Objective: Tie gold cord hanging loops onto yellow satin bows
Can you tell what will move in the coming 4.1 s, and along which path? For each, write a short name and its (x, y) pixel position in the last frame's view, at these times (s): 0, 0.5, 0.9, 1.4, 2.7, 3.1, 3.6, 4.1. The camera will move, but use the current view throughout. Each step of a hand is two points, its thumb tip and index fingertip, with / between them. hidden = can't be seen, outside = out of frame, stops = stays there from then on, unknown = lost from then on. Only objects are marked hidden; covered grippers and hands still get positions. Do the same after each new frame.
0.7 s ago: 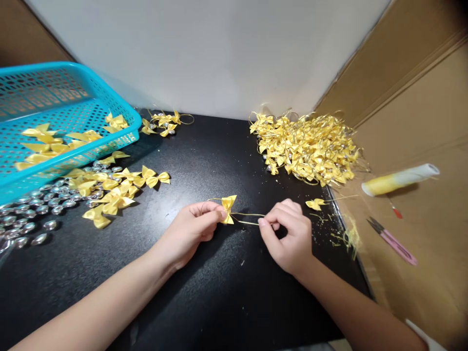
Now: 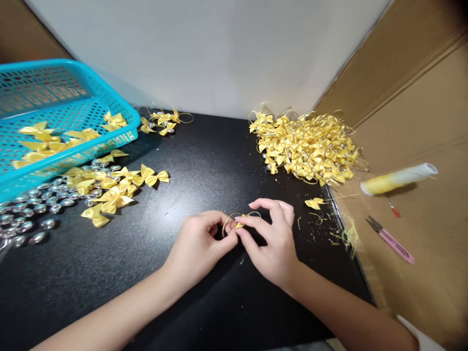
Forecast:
yellow satin bow with silver bell: (238, 225) (235, 226) (236, 225) (234, 221) (232, 217) stops
thin gold cord: (234, 218) (238, 218) (232, 219) (240, 225) (244, 217) (238, 218) stops
left hand: (234, 232)/(232, 237) (234, 228)/(231, 234) (234, 230)/(233, 234) (232, 227)/(233, 231) (231, 218)/(225, 227) stops
right hand: (242, 224)/(237, 223) (242, 225)/(240, 228) (248, 224)/(241, 228) (242, 230)/(240, 232) (257, 219)/(252, 232) (240, 225)/(236, 221) (240, 226)/(240, 229) (242, 229)/(250, 238)

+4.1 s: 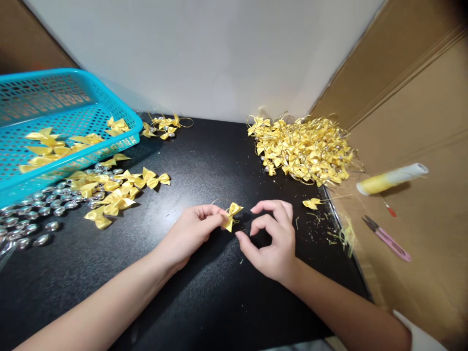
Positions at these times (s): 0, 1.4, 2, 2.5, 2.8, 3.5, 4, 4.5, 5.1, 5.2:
yellow satin bow with silver bell: (230, 216) (233, 220) (207, 188) (200, 184) (204, 187) (228, 205) (234, 210) (237, 216) (228, 211) (228, 209)
thin gold cord: (237, 221) (237, 229) (221, 229) (217, 232) (223, 233) (265, 207) (260, 209) (259, 217) (263, 208) (262, 207)
left hand: (230, 218)/(224, 227) (233, 223)/(228, 230) (204, 194)/(205, 198) (198, 190)/(199, 192) (201, 192)/(202, 194) (227, 211)/(227, 208) (235, 217)/(232, 216) (239, 223)/(235, 222) (225, 218)/(224, 217) (226, 219)/(223, 214)
right hand: (241, 229)/(250, 237) (242, 237)/(243, 241) (239, 266)/(241, 269) (251, 325)/(261, 313) (289, 344)/(283, 305) (331, 194)/(311, 187) (300, 187)/(282, 176) (290, 193)/(292, 210) (336, 184)/(335, 214) (337, 182)/(335, 213)

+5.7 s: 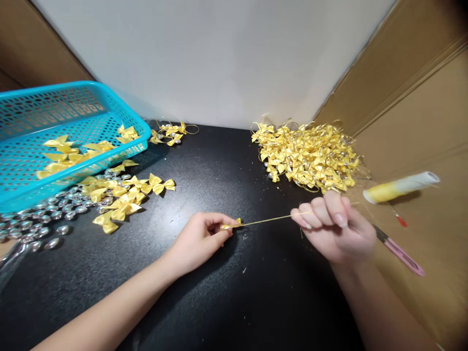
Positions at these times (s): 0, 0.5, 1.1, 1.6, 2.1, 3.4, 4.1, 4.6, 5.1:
yellow satin bow with silver bell: (233, 224) (235, 226) (242, 233) (245, 229) (233, 218) (228, 239) (250, 215) (250, 205) (244, 201)
thin gold cord: (267, 220) (269, 219) (272, 231) (273, 184) (266, 177) (243, 215) (249, 198) (253, 192) (262, 188)
left hand: (236, 232)/(241, 232) (239, 230)/(238, 232) (249, 231)/(255, 217) (269, 191)/(266, 206) (253, 186)/(253, 200) (252, 193)/(255, 203) (248, 202)/(253, 211) (250, 200)/(255, 205) (236, 193)/(247, 197)
right hand: (343, 196)/(343, 227) (347, 202)/(341, 232) (313, 231)/(299, 216) (320, 159)/(311, 151) (301, 161)/(301, 152) (262, 180)/(259, 185) (249, 190)/(242, 192) (264, 194)/(264, 200) (284, 181)/(290, 189)

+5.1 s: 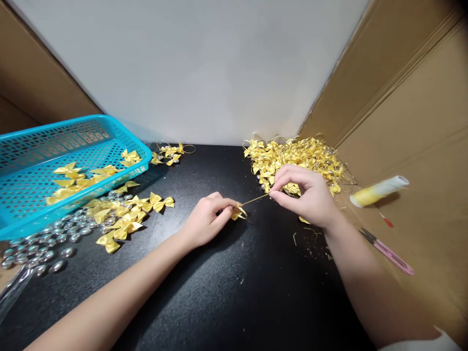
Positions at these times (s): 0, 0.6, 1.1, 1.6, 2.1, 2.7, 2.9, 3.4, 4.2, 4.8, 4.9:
yellow satin bow with silver bell: (238, 214) (240, 220) (236, 221) (239, 215) (241, 212) (240, 214) (238, 215) (238, 216) (236, 213) (243, 236) (243, 236)
thin gold cord: (254, 200) (258, 201) (254, 202) (257, 204) (254, 203) (255, 202) (254, 204) (254, 203) (255, 200) (263, 212) (266, 210)
left hand: (231, 206)/(242, 210) (232, 219)/(241, 223) (237, 222)/(232, 227) (235, 216)/(238, 218) (238, 212)/(240, 212) (242, 214)/(239, 217) (240, 216)/(239, 219) (240, 218)/(239, 222) (237, 213)/(236, 217) (246, 235)/(242, 243) (247, 236)/(243, 244)
right hand: (271, 193)/(276, 199) (275, 188)/(279, 193) (270, 192)/(274, 196) (270, 194)/(276, 198) (267, 195)/(273, 200) (275, 189)/(280, 193) (275, 188)/(280, 192) (275, 183)/(280, 187) (306, 164)/(312, 166) (282, 180)/(285, 184) (298, 179)/(300, 181)

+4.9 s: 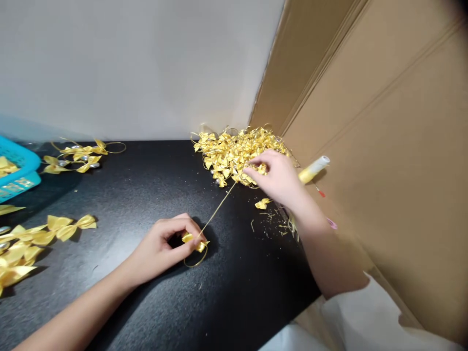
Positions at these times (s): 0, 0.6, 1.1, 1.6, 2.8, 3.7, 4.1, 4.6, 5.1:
yellow satin bow with silver bell: (196, 241) (197, 241) (200, 243) (199, 243) (200, 244) (207, 231) (205, 250) (207, 229) (207, 224)
thin gold cord: (218, 208) (222, 234) (220, 235) (217, 233) (218, 232) (224, 227) (218, 252) (218, 233) (202, 243)
pink thread snips: (328, 220) (320, 217) (228, 247) (226, 241) (246, 230) (297, 214) stops
left hand: (200, 240)/(198, 249) (204, 237)/(199, 244) (206, 240)/(208, 245) (204, 241)/(211, 238) (203, 241)/(211, 236) (205, 233)/(210, 220) (209, 239)/(214, 229) (207, 232)/(206, 228) (206, 234)/(209, 227)
right hand: (247, 170)/(250, 172) (321, 218)/(326, 222) (235, 245)/(231, 261) (232, 240)/(232, 257) (255, 230)/(251, 235) (213, 228)/(212, 232) (208, 237)/(205, 239) (213, 236)/(213, 236) (213, 233)/(211, 233)

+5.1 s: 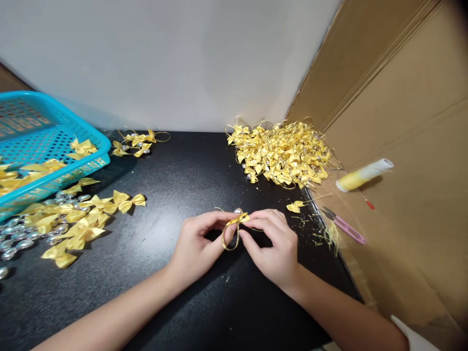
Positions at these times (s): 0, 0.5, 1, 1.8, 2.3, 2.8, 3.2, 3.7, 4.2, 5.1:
yellow satin bow with silver bell: (239, 218) (238, 218) (242, 219) (243, 219) (239, 224) (244, 225) (243, 227) (243, 229) (240, 222) (244, 225)
thin gold cord: (234, 237) (239, 234) (242, 240) (242, 237) (252, 226) (253, 226) (251, 227) (251, 228) (255, 230) (232, 221)
pink thread snips: (343, 225) (343, 225) (343, 225) (343, 225) (343, 225) (343, 225) (343, 225) (343, 225) (343, 225) (266, 238)
left hand: (238, 228)/(241, 222) (236, 229)/(239, 218) (237, 230)/(236, 229) (239, 229)/(238, 236) (242, 229)/(237, 236) (243, 228)/(241, 242) (242, 228)/(240, 241) (244, 232)/(239, 244) (241, 231)/(234, 244) (246, 234)/(238, 249)
right hand: (245, 228)/(243, 229) (244, 228)/(241, 223) (251, 222)/(248, 229) (251, 221)/(251, 230) (255, 224)/(249, 226) (253, 223)/(252, 226) (249, 227)/(246, 227) (246, 228)/(241, 227) (335, 218)/(341, 212) (271, 242)/(264, 229)

